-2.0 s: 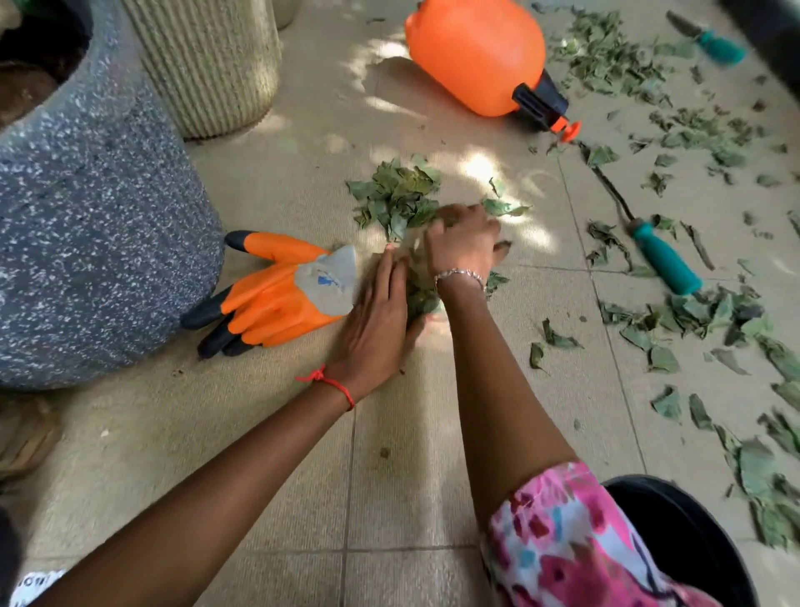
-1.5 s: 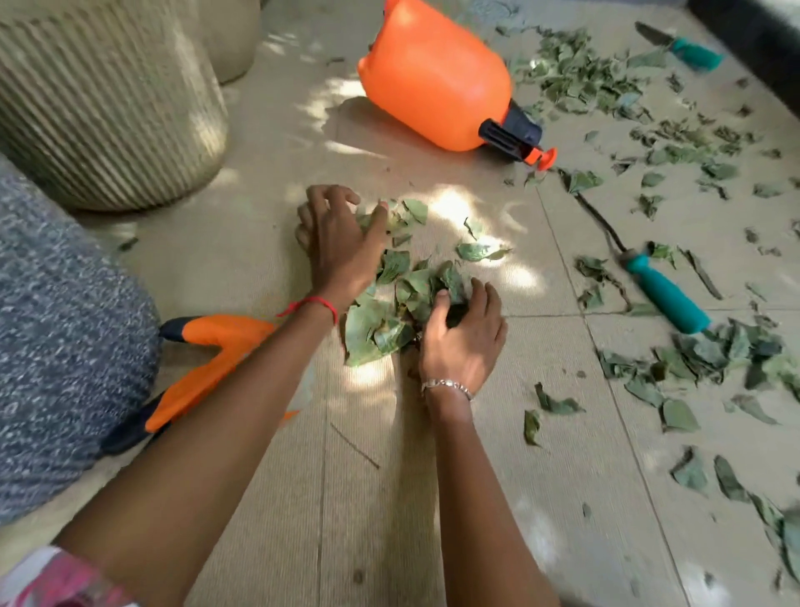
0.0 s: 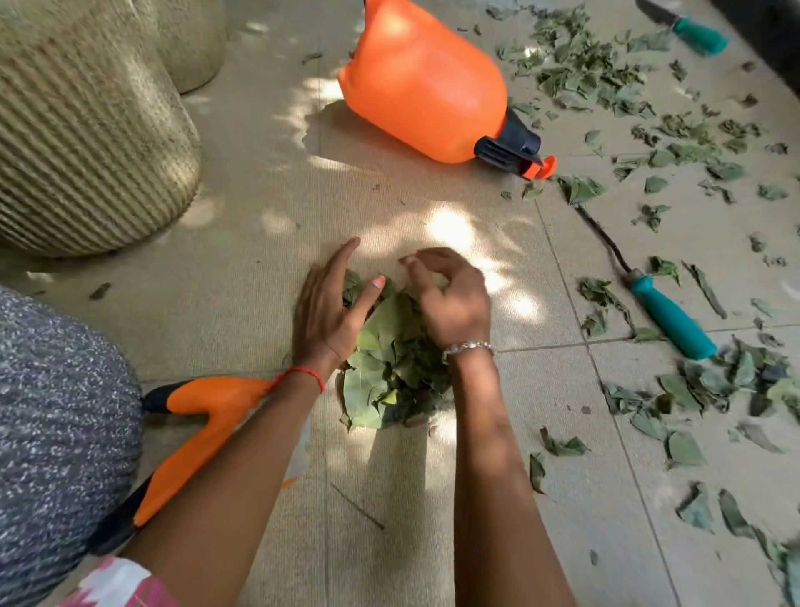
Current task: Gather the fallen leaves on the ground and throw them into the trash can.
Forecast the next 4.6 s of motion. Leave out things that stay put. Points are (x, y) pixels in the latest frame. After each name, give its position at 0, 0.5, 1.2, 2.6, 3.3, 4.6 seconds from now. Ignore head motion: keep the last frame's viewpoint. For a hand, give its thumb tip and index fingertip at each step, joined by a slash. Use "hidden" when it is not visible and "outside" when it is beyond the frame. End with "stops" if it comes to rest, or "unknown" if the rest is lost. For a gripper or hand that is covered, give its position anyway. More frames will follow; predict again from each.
bunch of green leaves: (391, 353) (390, 371) (427, 370) (344, 404) (317, 412) (333, 433)
small handful of green leaves: hidden hidden hidden (385, 445) (379, 469) (426, 441)
left hand: (376, 276)/(356, 235) (384, 279)/(395, 260) (424, 328)/(450, 343) (364, 394)/(341, 374) (341, 403)/(325, 384) (362, 428)/(339, 398)
right hand: (407, 254)/(406, 255) (417, 357)/(464, 310) (392, 400)/(420, 339) (400, 313)/(410, 297) (365, 454)/(380, 418) (437, 430)/(436, 414)

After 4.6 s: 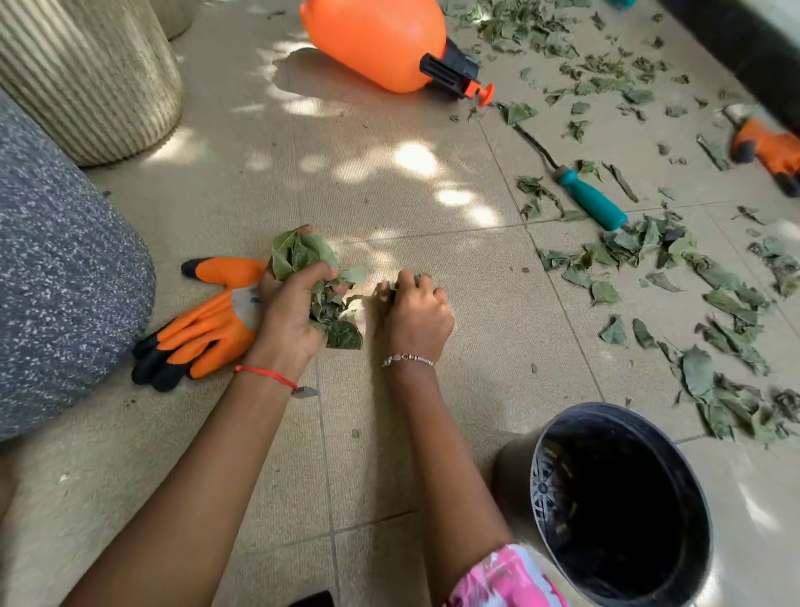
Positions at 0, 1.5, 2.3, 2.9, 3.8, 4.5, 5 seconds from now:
bunch of green leaves: (315, 282) (259, 291) (288, 296) hidden hidden hidden hidden
small handful of green leaves: (394, 294) (377, 321) (407, 311) hidden hidden hidden hidden
left hand: (338, 271)/(318, 250) (281, 290)/(263, 254) (311, 279)/(290, 222) unknown
right hand: (403, 287)/(403, 281) (360, 313)/(360, 341) (393, 269)/(389, 286) unknown

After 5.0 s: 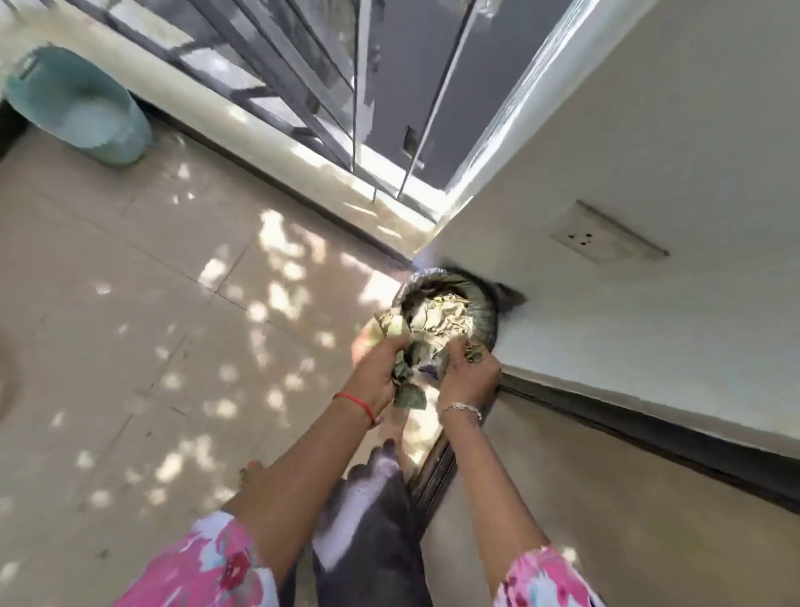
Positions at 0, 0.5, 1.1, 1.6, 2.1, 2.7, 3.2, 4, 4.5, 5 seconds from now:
bunch of green leaves: (400, 357) (435, 315) (440, 321) (440, 321) hidden hidden hidden hidden hidden hidden
small handful of green leaves: (462, 355) (455, 321) (451, 317) (451, 317) hidden hidden hidden hidden hidden hidden
left hand: (413, 348)/(415, 348) (454, 300)/(422, 303) (393, 323)/(390, 308) outside outside outside outside outside outside outside
right hand: (458, 333)/(451, 342) (464, 308)/(458, 321) (419, 324)/(418, 312) outside outside outside outside outside outside outside

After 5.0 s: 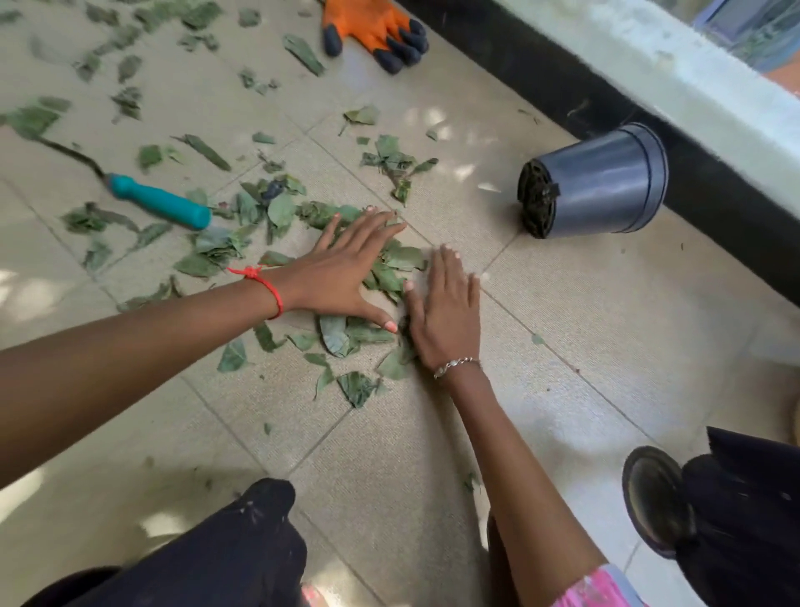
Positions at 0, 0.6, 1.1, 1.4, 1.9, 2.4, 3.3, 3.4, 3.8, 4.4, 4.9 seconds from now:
pile of green leaves: (331, 275) (298, 264) (284, 254) (285, 258) (289, 263) (313, 258) (308, 246) (315, 241) (319, 257) (334, 259) (337, 263)
left hand: (398, 327)/(405, 218) (299, 344)/(281, 232) (151, 234)/(91, 200) (173, 271)/(161, 238) (211, 281)/(185, 242) (261, 264)/(266, 241) (228, 262)/(226, 237) (248, 258)/(241, 229) (283, 224)/(245, 178) (308, 207)/(295, 183) (298, 206)/(280, 191)
right hand: (409, 279)/(435, 243) (275, 347)/(314, 248) (261, 329)/(292, 254) (263, 327)/(294, 259) (261, 327)/(294, 260) (252, 360)/(296, 255) (255, 297)/(287, 223) (254, 290)/(285, 214) (313, 227)/(344, 188) (336, 167)/(337, 157) (326, 146)/(325, 140)

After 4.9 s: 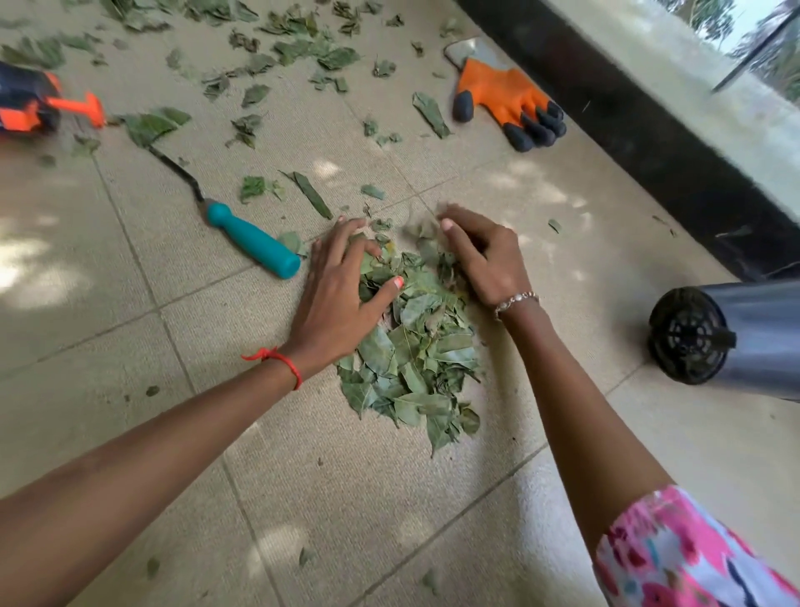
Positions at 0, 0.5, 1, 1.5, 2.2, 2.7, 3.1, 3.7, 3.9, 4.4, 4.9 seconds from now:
pile of green leaves: (412, 338) (409, 339) (406, 354) (396, 337) (378, 293) (333, 338) (264, 356) (195, 359) (169, 361) (181, 355) (200, 342)
small clump of green leaves: hidden hidden hidden hidden hidden hidden (368, 396) (338, 399) (339, 389) (307, 413) (352, 324)
left hand: (397, 276)/(379, 254) (404, 275)/(383, 236) (392, 262)/(390, 236) (413, 289)/(425, 259) (409, 273)/(408, 236) (349, 295)/(340, 271) (278, 310)/(260, 287) (195, 310)/(169, 293) (162, 314)/(132, 295) (176, 312)/(148, 292) (202, 297)/(174, 277)
right hand: (445, 219)/(440, 208) (426, 226)/(428, 197) (397, 262)/(378, 252) (363, 399)/(450, 284) (353, 319)/(356, 259) (302, 365)/(363, 247) (368, 295)/(364, 270) (232, 409)/(285, 314) (210, 388)/(267, 291) (261, 473)/(345, 351) (310, 317)/(329, 271)

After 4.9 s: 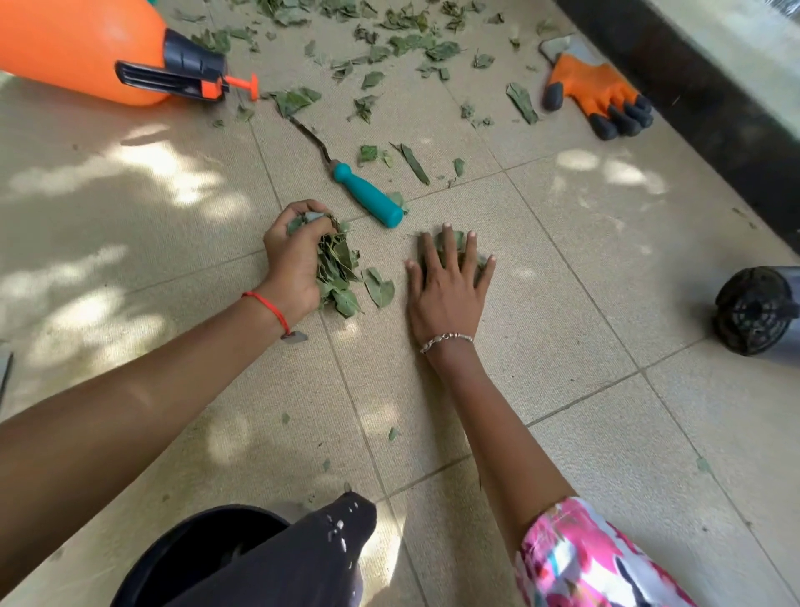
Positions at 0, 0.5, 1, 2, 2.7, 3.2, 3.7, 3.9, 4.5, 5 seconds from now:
pile of green leaves: (331, 263) (335, 254) (338, 235) (339, 236) (342, 241) (342, 256) (352, 263) (355, 263) (358, 276) (360, 275)
small clump of green leaves: (450, 260) (448, 262) (470, 277) (470, 277) (467, 282) (461, 261) (450, 283) (455, 290) (433, 270) (450, 278)
left hand: (336, 230)/(325, 209) (336, 221)/(325, 200) (336, 201)/(327, 179) (337, 205)/(329, 183) (342, 210)/(334, 189) (347, 222)/(338, 198) (355, 228)/(350, 204) (360, 228)/(355, 205) (363, 238)/(358, 217) (366, 241)/(361, 218)
right hand: (410, 259)/(426, 226) (395, 273)/(403, 234) (419, 188)/(416, 151) (395, 180)/(402, 175) (422, 213)/(410, 199) (399, 251)/(411, 260) (448, 230)/(436, 222) (456, 236)/(449, 218) (381, 291)/(406, 239) (421, 288)/(436, 281)

